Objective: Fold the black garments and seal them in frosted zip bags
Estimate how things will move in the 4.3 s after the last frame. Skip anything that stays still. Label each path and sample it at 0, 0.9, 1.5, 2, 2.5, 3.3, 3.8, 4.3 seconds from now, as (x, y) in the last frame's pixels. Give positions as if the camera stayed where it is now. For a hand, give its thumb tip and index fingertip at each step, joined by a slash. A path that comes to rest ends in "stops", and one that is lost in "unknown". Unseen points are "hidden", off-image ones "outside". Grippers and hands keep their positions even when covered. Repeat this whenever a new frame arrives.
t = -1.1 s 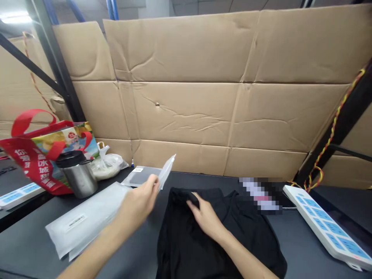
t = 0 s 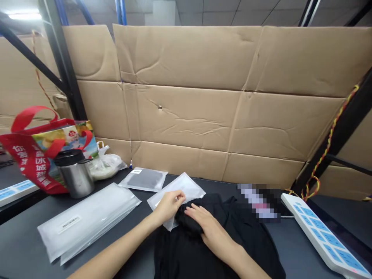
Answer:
black garment: (189, 218) (195, 199) (193, 197) (191, 196) (193, 196) (191, 190) (149, 174) (149, 174)
black garment: (201, 252) (201, 252) (201, 252) (201, 252) (201, 252) (201, 252) (201, 252) (194, 235)
frosted zip bag: (177, 195) (195, 198) (192, 198) (191, 198) (191, 197) (189, 190) (148, 174) (148, 175)
left hand: (185, 198)/(187, 203) (188, 209)/(194, 199) (186, 218)/(193, 202) (210, 210)/(214, 211) (192, 214)/(193, 215) (178, 193)/(192, 184) (143, 184)/(150, 173) (166, 199)/(167, 196)

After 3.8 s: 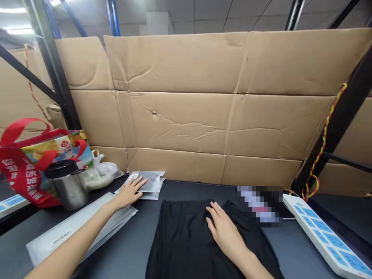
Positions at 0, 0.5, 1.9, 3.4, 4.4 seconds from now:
black garment: (195, 240) (189, 244) (188, 248) (195, 247) (191, 235)
left hand: (140, 192)/(147, 180) (163, 207)/(164, 204) (159, 216)/(160, 218) (204, 234)/(213, 221) (154, 225)/(149, 231)
right hand: (209, 218)/(207, 209) (211, 202)/(207, 197) (218, 212)/(214, 214) (229, 232)/(227, 229) (238, 228)/(235, 233)

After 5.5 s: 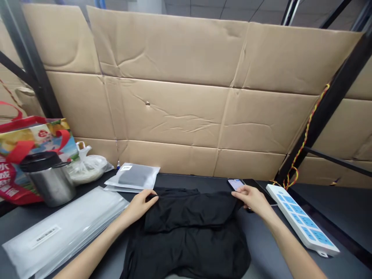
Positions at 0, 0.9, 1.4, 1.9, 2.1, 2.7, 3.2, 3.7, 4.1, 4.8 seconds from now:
black garment: (191, 211) (179, 212) (189, 213) (178, 218) (178, 219) (177, 223) (179, 225) (179, 221) (217, 200) (186, 219)
frosted zip bag: (67, 226) (67, 226) (67, 226) (67, 226) (67, 226) (67, 226) (69, 226) (125, 201) (173, 199) (170, 197)
left hand: (157, 197)/(157, 198) (157, 198)/(157, 198) (168, 203)/(167, 206) (167, 204)/(167, 205) (166, 204)/(167, 205) (166, 204)/(168, 206) (105, 213)/(103, 213) (130, 192)/(128, 196) (184, 203)/(183, 208) (179, 199)/(179, 205)
right hand: (232, 192)/(237, 195) (201, 207)/(209, 210) (212, 202)/(215, 199) (172, 240)/(176, 207) (179, 237)/(178, 205) (168, 253)/(168, 212) (169, 243)/(168, 213) (176, 235)/(168, 208) (228, 188)/(215, 190) (207, 236)/(180, 218)

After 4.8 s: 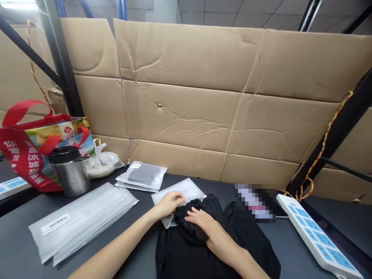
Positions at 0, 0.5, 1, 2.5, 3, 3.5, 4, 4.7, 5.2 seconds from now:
black garment: (192, 221) (190, 210) (188, 202) (196, 203) (195, 203) (196, 203) (199, 203) (198, 202) (154, 161)
frosted zip bag: (178, 197) (186, 198) (187, 199) (196, 204) (195, 205) (197, 204) (197, 203) (196, 203) (152, 161)
right hand: (213, 240)/(186, 218) (189, 216)/(177, 209) (184, 219)/(184, 202) (222, 223)/(211, 216) (229, 222)/(223, 215) (226, 216)/(225, 220) (225, 216)/(225, 223) (223, 218)/(222, 218) (223, 215)/(221, 211)

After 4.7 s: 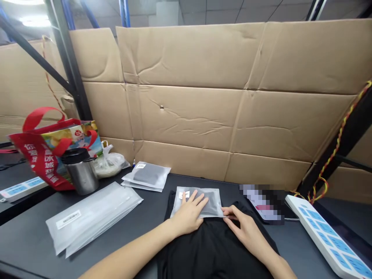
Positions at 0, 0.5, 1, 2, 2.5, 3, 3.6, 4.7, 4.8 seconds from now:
black garment: (201, 201) (157, 161) (154, 171) (162, 171) stops
black garment: (203, 248) (203, 248) (203, 248) (203, 248) (197, 235) (200, 234) (209, 237) (206, 233) (207, 232)
frosted zip bag: (198, 202) (154, 162) (153, 171) (161, 171) stops
left hand: (201, 220)/(209, 200) (154, 169)/(165, 162) (156, 168)/(157, 166) (164, 167)/(164, 164) (171, 199)/(170, 200) (168, 218)/(173, 218) (176, 220)/(189, 214) unknown
right hand: (225, 218)/(225, 218) (226, 215)/(223, 211) (226, 214)/(223, 211) (219, 231)/(212, 218) (220, 201)/(216, 199) (228, 220)/(227, 223) (240, 214)/(237, 215) (259, 239)/(256, 246) (257, 229)/(255, 239)

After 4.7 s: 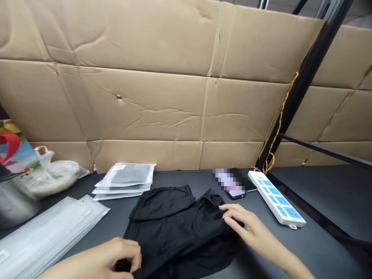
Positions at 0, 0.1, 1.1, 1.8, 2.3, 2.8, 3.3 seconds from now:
black garment: (177, 231) (177, 230) (172, 220) (176, 220) (184, 221) (167, 218) (171, 219)
right hand: (227, 219)/(225, 226) (225, 210)/(224, 219) (211, 197)/(213, 203) (218, 201)/(226, 207) (221, 204)/(234, 213) (181, 207)/(186, 206) (191, 208)/(200, 207)

